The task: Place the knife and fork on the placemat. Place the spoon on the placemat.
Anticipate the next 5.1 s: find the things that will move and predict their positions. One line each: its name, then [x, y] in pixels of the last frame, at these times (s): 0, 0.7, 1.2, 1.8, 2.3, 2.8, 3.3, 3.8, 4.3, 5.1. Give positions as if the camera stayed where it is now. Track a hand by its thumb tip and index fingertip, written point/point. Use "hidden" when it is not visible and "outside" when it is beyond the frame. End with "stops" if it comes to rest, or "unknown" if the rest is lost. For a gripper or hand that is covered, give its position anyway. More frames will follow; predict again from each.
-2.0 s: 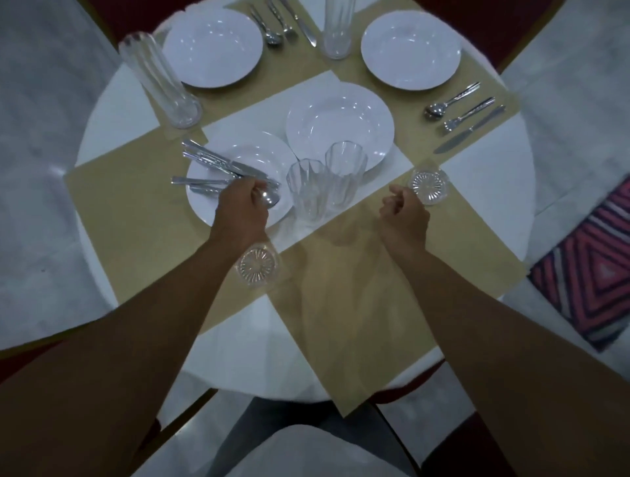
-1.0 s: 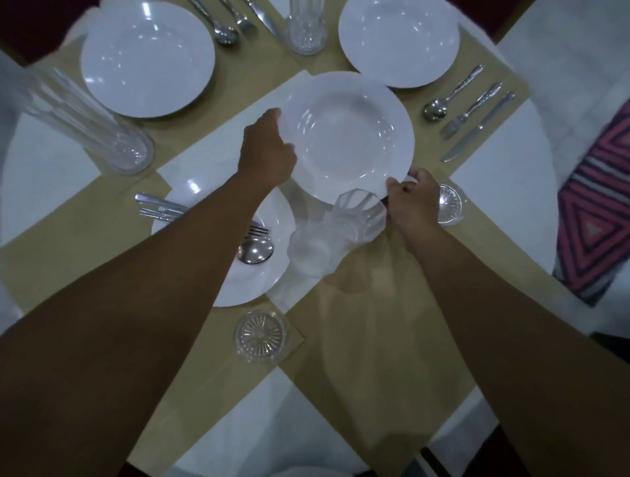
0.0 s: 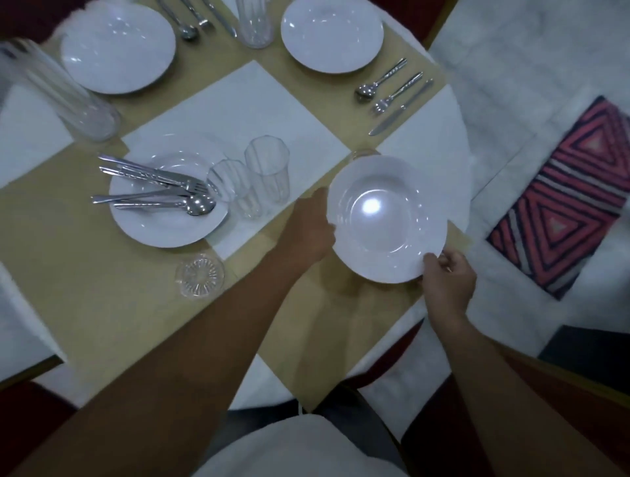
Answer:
white plate: [387, 218] [357, 257] stops
silver table knife: [138, 196] [138, 196] [138, 196] [138, 196] [138, 196] [141, 191] [101, 201] [96, 219] [89, 215] [95, 262]
silver fork: [156, 176] [156, 176] [156, 176] [156, 176] [156, 176] [156, 176] [156, 176] [156, 176] [164, 177] [169, 261]
left hand: [329, 226]/[335, 200] [304, 273]/[296, 239] [305, 272]/[296, 239] [219, 276]/[224, 255] [129, 191]/[138, 184] [133, 187]/[140, 194] [93, 200]/[101, 203] [91, 224]/[97, 224] [83, 219]/[90, 220] [90, 271]/[98, 269]
right hand: [431, 259]/[429, 262] [411, 276]/[413, 273] [410, 276]/[410, 276] [318, 275]/[311, 262] [200, 255]/[187, 249] [198, 237]/[186, 229] [168, 214]/[155, 208] [161, 185]/[156, 195] [165, 182]/[159, 187] [169, 246]/[157, 257]

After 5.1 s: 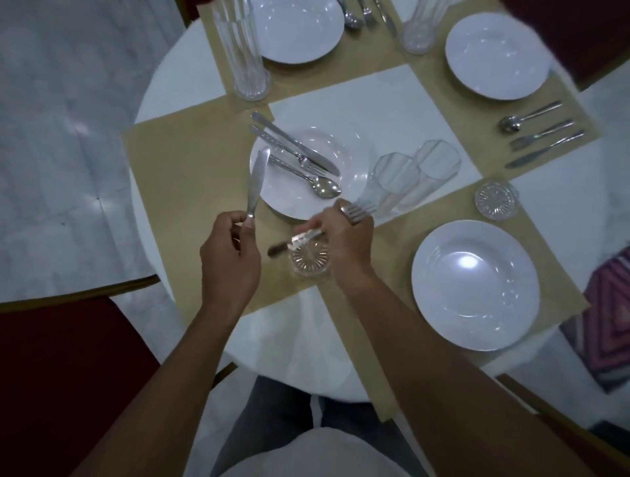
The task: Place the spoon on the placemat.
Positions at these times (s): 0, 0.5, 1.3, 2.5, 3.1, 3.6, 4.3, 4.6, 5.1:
silver table knife: [251, 211] [341, 323] [361, 339] stops
silver fork: [317, 232] [422, 352] [409, 322] [407, 339] [382, 337] [383, 337] hidden hidden hidden
left hand: [247, 218]/[250, 219] [340, 322]/[343, 327] [362, 342]/[365, 351] [357, 353]/[327, 306] [358, 356]/[329, 303] [353, 355]/[329, 303] [268, 255]/[258, 213] [269, 256]/[254, 205] [274, 255]/[255, 205]
right hand: [319, 217]/[308, 225] [404, 311]/[403, 305] [407, 306]/[417, 306] [395, 327]/[401, 318] [375, 331]/[377, 325] [375, 327]/[384, 332] [299, 213]/[291, 224] [287, 164]/[281, 178] [282, 172]/[275, 174]

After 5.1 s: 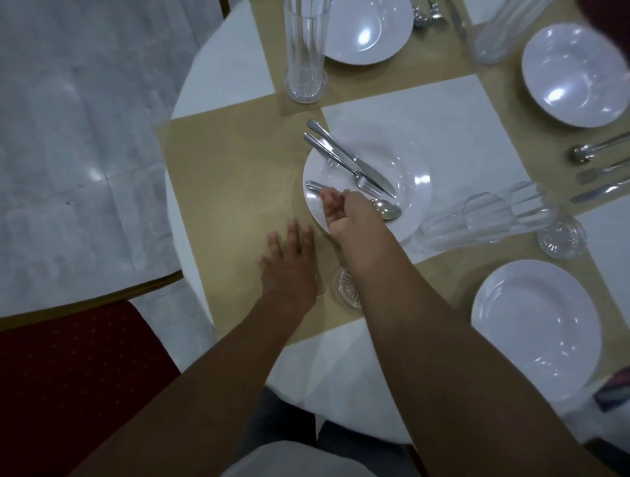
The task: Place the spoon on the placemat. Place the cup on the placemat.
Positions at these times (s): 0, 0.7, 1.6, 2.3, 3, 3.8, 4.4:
silver spoon: [354, 200] [360, 211] [455, 368] [455, 368] [458, 373] stops
tall clear glass: [512, 209] [512, 209] [512, 209] [512, 209] [512, 209] [509, 213] outside
left hand: [322, 283]/[305, 226] [322, 290]/[306, 234] [412, 404]/[384, 343] [412, 405]/[386, 342] [463, 304]/[464, 302] [451, 291]/[447, 279] [455, 301]/[454, 293]
right hand: [338, 192]/[331, 194] [351, 218]/[350, 221] [467, 381]/[460, 379] [474, 374]/[474, 380] [517, 299]/[519, 279] [483, 241]/[507, 204] [608, 237]/outside

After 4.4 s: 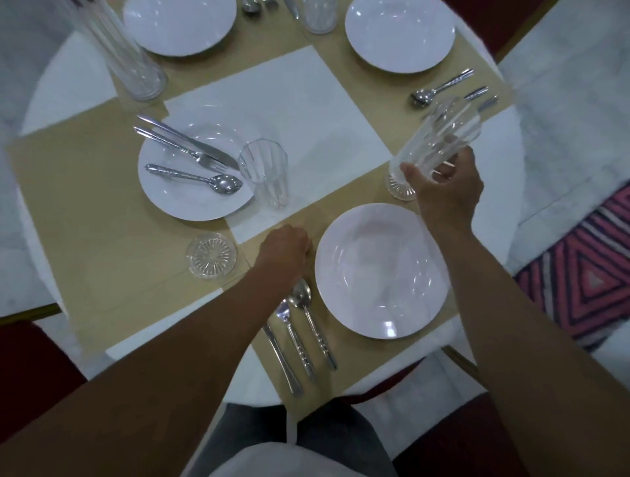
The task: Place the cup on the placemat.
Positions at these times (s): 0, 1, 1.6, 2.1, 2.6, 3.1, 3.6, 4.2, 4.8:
tall clear glass: [435, 141] [428, 156] stops
left hand: [302, 255]/[303, 248] [298, 258]/[299, 250] [318, 261]/[315, 262] [320, 264]/[327, 238] [306, 259]/[309, 242] [281, 367]/[254, 312] [286, 375]/[254, 317] [284, 374]/[250, 316] [286, 369]/[249, 315]
right hand: [403, 162]/[438, 142] [400, 181]/[438, 154] [439, 278]/[448, 262] [445, 270]/[454, 251] [443, 268]/[467, 243] [291, 346]/[287, 331] [292, 360]/[293, 337] [320, 343]/[317, 333] [324, 340]/[324, 330]

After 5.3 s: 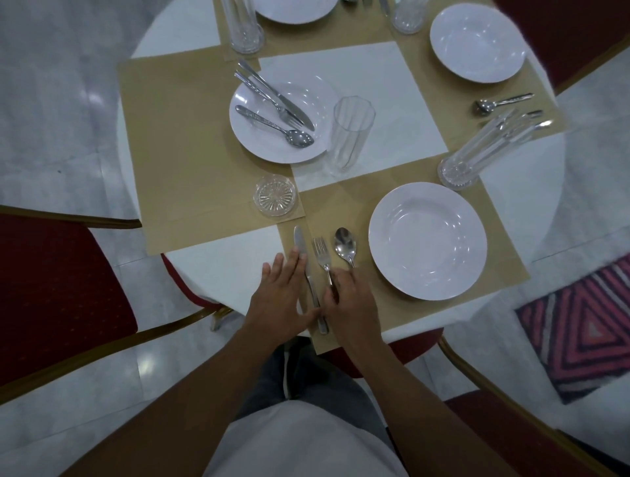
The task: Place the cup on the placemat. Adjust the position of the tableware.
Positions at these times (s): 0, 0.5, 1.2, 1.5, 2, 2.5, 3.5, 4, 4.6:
left hand: [325, 306]/[301, 253] [326, 308]/[300, 254] [325, 309]/[301, 251] [310, 289]/[298, 250] [306, 287]/[293, 248] [305, 290]/[293, 249] [229, 275]/[236, 246] [121, 269]/[140, 238] [60, 235]/[86, 210]
right hand: [334, 285]/[333, 276] [333, 282]/[331, 276] [360, 295]/[362, 285] [377, 302]/[374, 297] [361, 298]/[364, 287] [360, 298]/[362, 285] [255, 278]/[252, 257] [164, 276]/[174, 245] [85, 231]/[111, 215]

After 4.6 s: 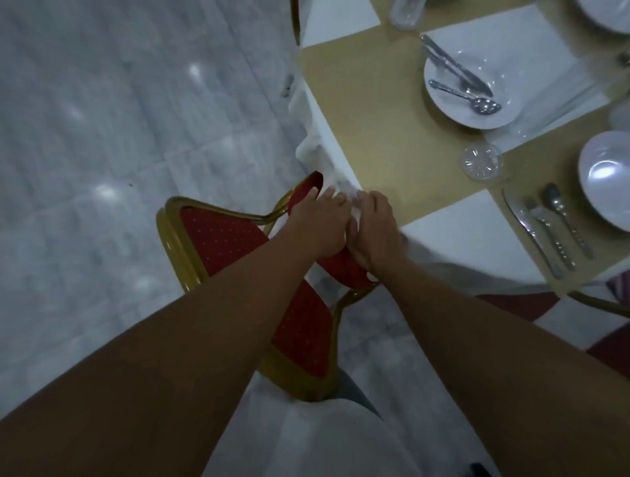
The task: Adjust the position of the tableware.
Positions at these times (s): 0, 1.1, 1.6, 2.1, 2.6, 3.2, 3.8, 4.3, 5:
white plate: [474, 86] [474, 86] [474, 86] [474, 86] [474, 82] [437, 95] [411, 112] [410, 109] [413, 100]
silver table knife: [457, 65] [457, 65] [457, 65] [457, 65] [463, 68] [414, 85] [386, 107] [384, 105] [388, 94]
silver fork: [452, 72] [452, 72] [452, 72] [452, 72] [452, 72] [410, 93] [384, 116] stops
silver spoon: [465, 96] [465, 96] [465, 96] [465, 96] [466, 94] [435, 107] [412, 124] [411, 120] [418, 109]
left hand: [344, 218]/[350, 193] [292, 77]/[324, 61] [323, 43]/[355, 37] [417, 35]/[444, 37] [460, 25]/[479, 22] [418, 39]/[432, 39] [379, 68]/[401, 61] [380, 72]/[402, 58] [392, 78]/[381, 85]
right hand: [351, 213]/[361, 196] [321, 107]/[340, 101] [344, 86]/[365, 87] [433, 96]/[458, 122] [445, 115]/[472, 132] [425, 137]/[454, 143] [411, 157]/[439, 157] [412, 154]/[441, 157] [387, 98]/[399, 102]

